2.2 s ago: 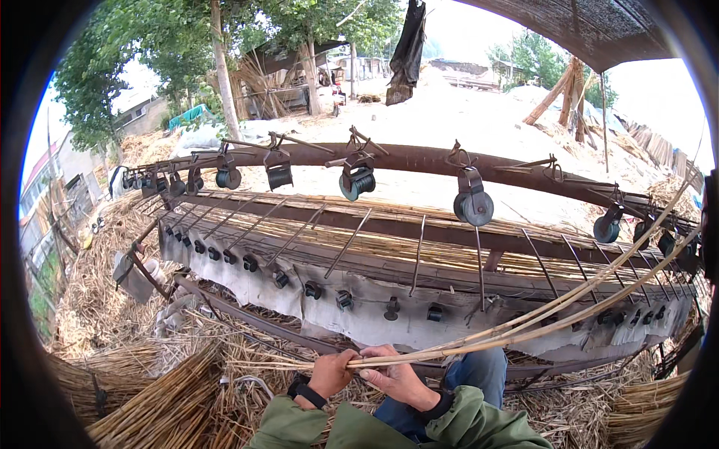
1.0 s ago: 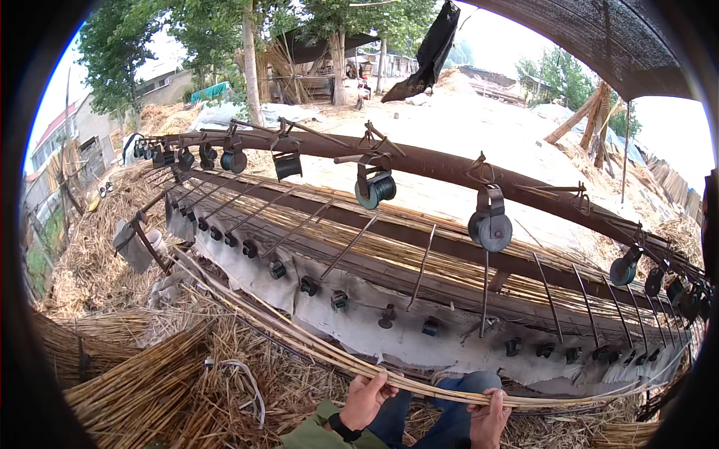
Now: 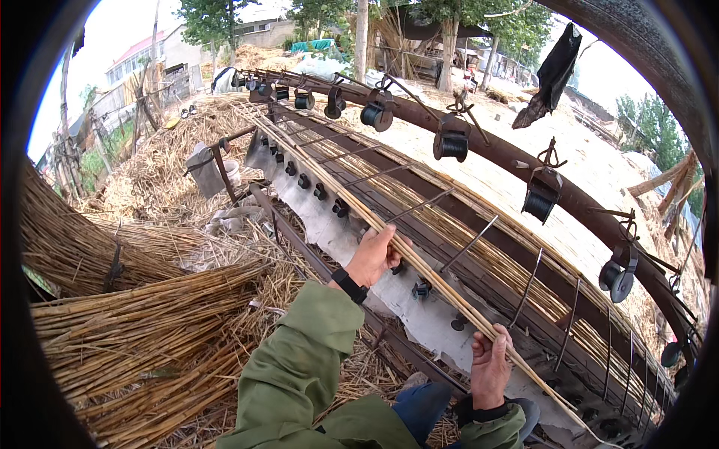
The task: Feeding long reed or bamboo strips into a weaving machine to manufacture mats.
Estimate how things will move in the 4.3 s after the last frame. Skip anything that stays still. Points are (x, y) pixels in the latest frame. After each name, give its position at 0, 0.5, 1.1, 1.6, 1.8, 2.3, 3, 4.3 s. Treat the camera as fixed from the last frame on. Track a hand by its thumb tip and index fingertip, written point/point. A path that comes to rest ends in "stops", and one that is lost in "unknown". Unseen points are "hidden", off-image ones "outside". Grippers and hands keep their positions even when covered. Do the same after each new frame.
small bunch of long reeds: (402, 247) (409, 250) (394, 253) (385, 255) (372, 262) (365, 271) (392, 274) (404, 299)
left hand: (388, 224)/(394, 233) (403, 233)/(409, 241) (366, 219)/(370, 229) (385, 238)/(387, 246) (339, 200)/(348, 209) (356, 231)/(357, 242) (383, 238)/(386, 252) (375, 243)/(379, 251)
right hand: (505, 339)/(497, 328) (489, 343)/(483, 326) (484, 356)/(478, 347) (416, 304)/(414, 291) (422, 350)/(426, 335) (396, 363)/(401, 346) (429, 346)/(428, 333) (441, 371)/(446, 360)

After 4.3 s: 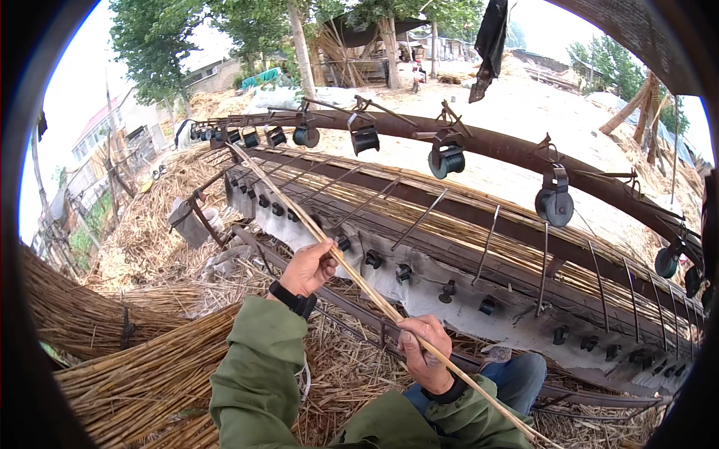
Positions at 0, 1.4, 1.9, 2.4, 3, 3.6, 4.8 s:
left hand: (328, 240)/(334, 246) (488, 241)/(483, 227) unknown
right hand: (402, 333)/(402, 321) (520, 413)/(526, 409) outside outside outside outside outside

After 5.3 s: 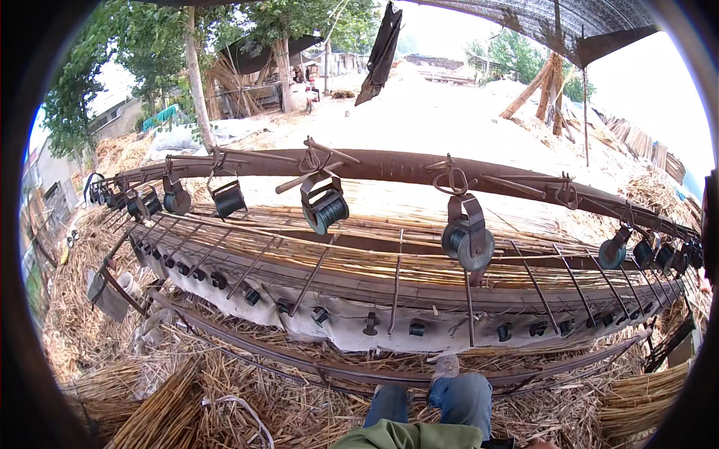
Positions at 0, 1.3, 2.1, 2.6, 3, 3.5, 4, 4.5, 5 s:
thin brownish reed: hidden (505, 418) (579, 410) (539, 402) (562, 380) (570, 391) hidden hidden hidden
left hand: outside (465, 403)/(469, 404) (491, 396)/(490, 395) (483, 383)/(487, 384) (500, 381)/(503, 378) (500, 421)/(506, 407) (488, 405)/(488, 396) (492, 392)/(492, 386) (486, 397)/(482, 388)
right hand: (555, 414)/(547, 416) (519, 405)/(523, 397) (519, 399)/(522, 388) (632, 279)/(633, 269) (561, 352)/(567, 335) (520, 402)/(527, 387) (636, 287)/(634, 282) (632, 276)/(632, 273) (527, 395)/(528, 392)

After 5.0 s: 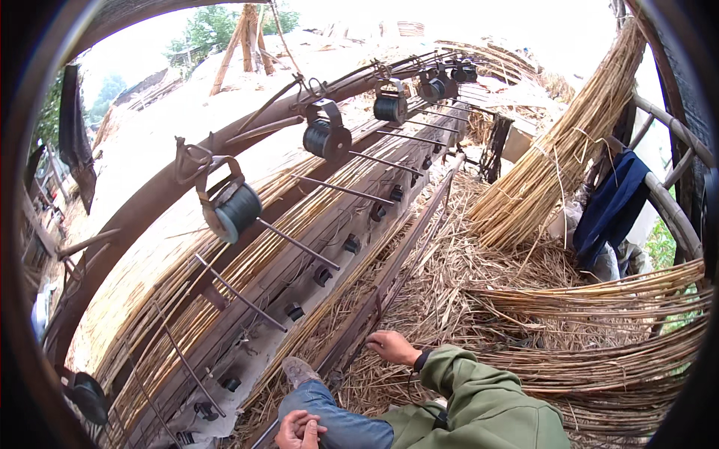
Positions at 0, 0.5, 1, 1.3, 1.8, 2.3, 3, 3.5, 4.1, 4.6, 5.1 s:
single long reed: hidden hidden hidden hidden hidden hidden hidden hidden (213, 373) outside outside
left hand: (311, 417)/(302, 410) outside outside outside unknown
right hand: (371, 345)/(370, 341) (354, 405)/(350, 402) (264, 423)/(259, 411) (279, 424)/(272, 416) (283, 428)/(277, 420) (272, 419)/(272, 415) (267, 370)/(278, 366) (284, 389)/(288, 386) outside (331, 407)/(320, 406) (380, 335)/(371, 342)

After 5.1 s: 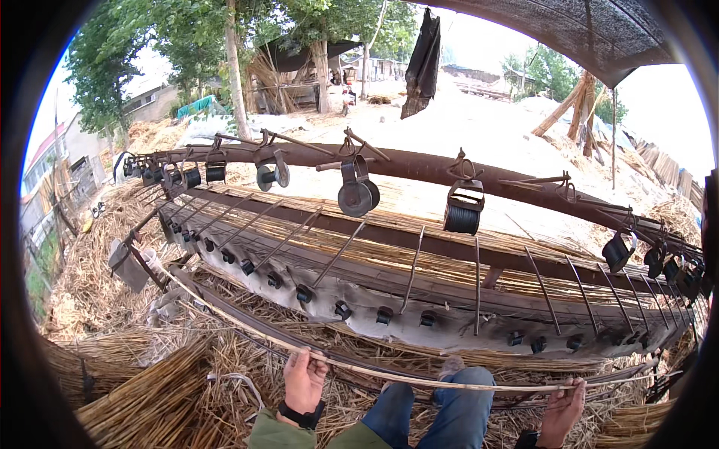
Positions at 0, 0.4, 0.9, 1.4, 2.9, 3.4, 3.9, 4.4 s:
single long reed: (404, 378) (318, 303) (308, 283) (332, 290) hidden hidden hidden hidden
left hand: (303, 350)/(308, 351) (345, 313)/(356, 316) (335, 287)/(346, 296) (362, 299)/(373, 307) (414, 249)/(416, 249) (398, 243)/(400, 242) (405, 248)/(406, 251) (497, 434)/(516, 382)
right hand: (584, 383)/(577, 382) (512, 375)/(495, 371) (574, 398)/(558, 392) (575, 394)/(564, 393) unknown

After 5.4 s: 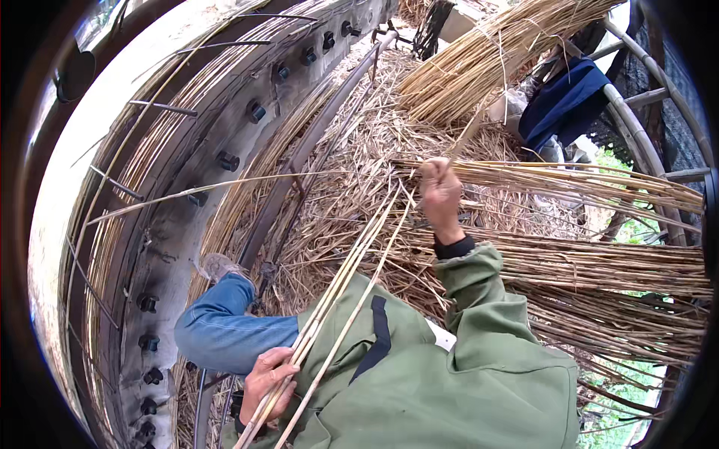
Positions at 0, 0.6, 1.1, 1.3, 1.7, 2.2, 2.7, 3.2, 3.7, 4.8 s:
handful of long reeds: (306, 342) (290, 366) (290, 366) (290, 366) (290, 366) (290, 366) (290, 366) (290, 366) (290, 366) outside
thin tapered reed: (213, 186) (213, 186) (224, 251) (199, 202) hidden hidden hidden hidden hidden hidden
long yellow reed: (458, 146) (237, 359) (265, 355) (232, 363) (254, 364) outside (163, 432) (156, 153) (133, 207) hidden
left hand: (292, 381)/(293, 368) (143, 438)/(149, 420) (190, 424)/(195, 407) (142, 424)/(144, 405) unknown
right hand: (434, 174)/(429, 178) (298, 313)/(289, 294) (308, 205)/(300, 197) (210, 191)/(197, 169) (121, 149)/(118, 147) (225, 372)/(216, 367) (241, 230)/(234, 223) (153, 217)/(137, 205) (109, 287)/(95, 274) (277, 398)/(262, 389)

